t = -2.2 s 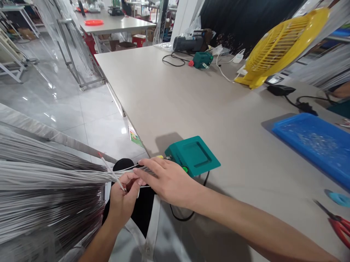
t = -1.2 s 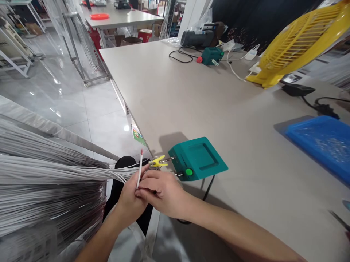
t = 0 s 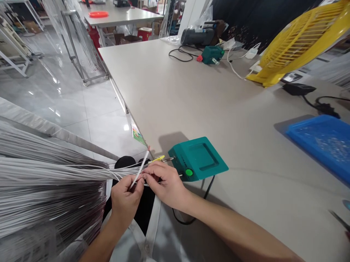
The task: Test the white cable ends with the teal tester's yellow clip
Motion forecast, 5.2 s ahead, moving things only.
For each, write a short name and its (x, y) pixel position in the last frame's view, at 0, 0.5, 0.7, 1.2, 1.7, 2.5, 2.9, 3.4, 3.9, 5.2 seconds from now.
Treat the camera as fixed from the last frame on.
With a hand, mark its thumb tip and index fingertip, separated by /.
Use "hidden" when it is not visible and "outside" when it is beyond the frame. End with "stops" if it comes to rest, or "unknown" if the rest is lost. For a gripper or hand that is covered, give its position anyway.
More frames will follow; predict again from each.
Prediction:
white cable with stripped ends: (137, 175) (118, 181) (132, 189) (117, 178) (116, 183) (118, 190) (111, 190) (115, 189) (116, 182) (115, 184)
right hand: (146, 174)/(141, 177) (151, 172)/(144, 168) (146, 183)/(142, 184) (142, 176)/(140, 179) (147, 177)/(145, 180) (146, 176)/(144, 176) (150, 168)/(150, 174) (148, 177)/(146, 181) (152, 178)/(145, 181) (146, 177)/(142, 168)

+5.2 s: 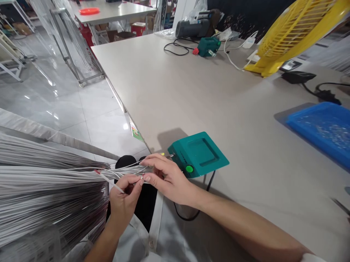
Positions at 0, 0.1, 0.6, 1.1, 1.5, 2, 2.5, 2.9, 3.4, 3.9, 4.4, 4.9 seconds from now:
white cable with stripped ends: (115, 185) (121, 187) (114, 182) (109, 184) (124, 181) (121, 172) (118, 178) (112, 177) (116, 177) (114, 177) (121, 171) (125, 165)
yellow test clip: (162, 154) (162, 154) (162, 154) (162, 154) (162, 154) (155, 162) (152, 162) (152, 161) (153, 161) stops
left hand: (141, 180)/(142, 180) (143, 183)/(145, 183) (142, 180)/(142, 180) (139, 179)/(139, 180) (147, 186)/(146, 191) (145, 172)/(142, 160) (150, 174)/(146, 162) (142, 172)/(139, 161) (146, 175)/(144, 165) (144, 175)/(142, 164) (145, 171)/(143, 161) (149, 167)/(144, 155)
right hand: (145, 177)/(141, 168) (143, 183)/(140, 176) (144, 176)/(140, 179) (146, 177)/(141, 173) (149, 184)/(152, 188) (164, 159)/(158, 153) (145, 167)/(151, 168) (153, 165)/(157, 169) (144, 171)/(151, 173) (148, 171)/(152, 171) (163, 164)/(162, 157) (164, 159)/(169, 160)

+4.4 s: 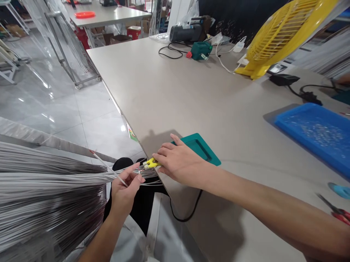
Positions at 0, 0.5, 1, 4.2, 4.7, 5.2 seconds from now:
white cable with stripped ends: (116, 174) (121, 168) (124, 168) hidden hidden hidden
yellow test clip: (151, 163) (152, 162) (152, 163) (158, 159) stops
right hand: (158, 166)/(158, 159) (160, 161)/(164, 162) (160, 162)/(165, 163) unknown

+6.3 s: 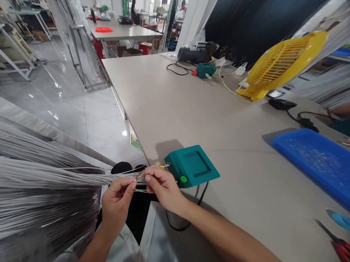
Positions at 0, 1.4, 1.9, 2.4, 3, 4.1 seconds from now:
white cable with stripped ends: (131, 184) (135, 191) (135, 201) (133, 185) (139, 187) (140, 187)
left hand: (135, 183)/(135, 181) (138, 188)/(139, 189) (141, 185)/(142, 187) (134, 181)/(135, 183) (142, 185)/(141, 186) (143, 185)/(143, 186)
right hand: (145, 175)/(141, 179) (139, 187)/(138, 190) (146, 182)/(140, 183) (147, 181)/(141, 177) (145, 183)/(141, 182) (143, 178)/(146, 184)

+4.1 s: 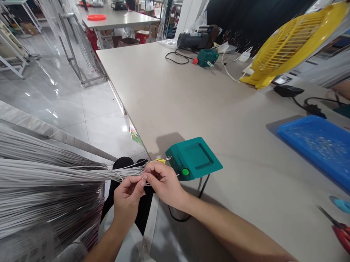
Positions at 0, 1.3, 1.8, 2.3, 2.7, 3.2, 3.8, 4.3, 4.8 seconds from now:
white cable with stripped ends: (142, 182) (142, 184) (134, 197) (132, 198) (139, 197) (136, 194) (137, 186) (141, 196) (142, 193)
left hand: (144, 179)/(144, 180) (143, 182)/(143, 182) (137, 183)/(137, 181) (135, 181)/(134, 178) (142, 184)/(143, 183) (137, 181)/(138, 180) (135, 186)/(140, 183) (142, 186)/(143, 187) (143, 176)/(141, 168)
right hand: (144, 173)/(147, 178) (145, 180)/(148, 182) (145, 177)/(140, 177) (144, 179)/(147, 183) (144, 180)/(145, 186) (141, 180)/(138, 172) (142, 182)/(144, 189) (144, 186)/(141, 183) (166, 169)/(164, 168)

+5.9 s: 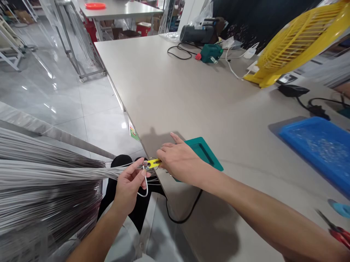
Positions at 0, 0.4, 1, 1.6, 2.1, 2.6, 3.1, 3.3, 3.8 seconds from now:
white cable with stripped ends: (146, 189) (144, 191) (143, 189) (136, 187) (139, 185) (139, 189) (136, 207) stops
left hand: (145, 170)/(143, 158) (146, 170)/(144, 158) (144, 171)/(141, 160) (144, 184)/(145, 168) (140, 189)/(142, 174) (143, 186)/(143, 168) stops
right hand: (163, 160)/(163, 161) (161, 162)/(164, 160) (158, 171)/(156, 156) (141, 178)/(145, 183) (151, 177)/(153, 180) (140, 182)/(145, 193) (148, 181)/(149, 185) (152, 172)/(150, 176) (144, 183)/(147, 188)

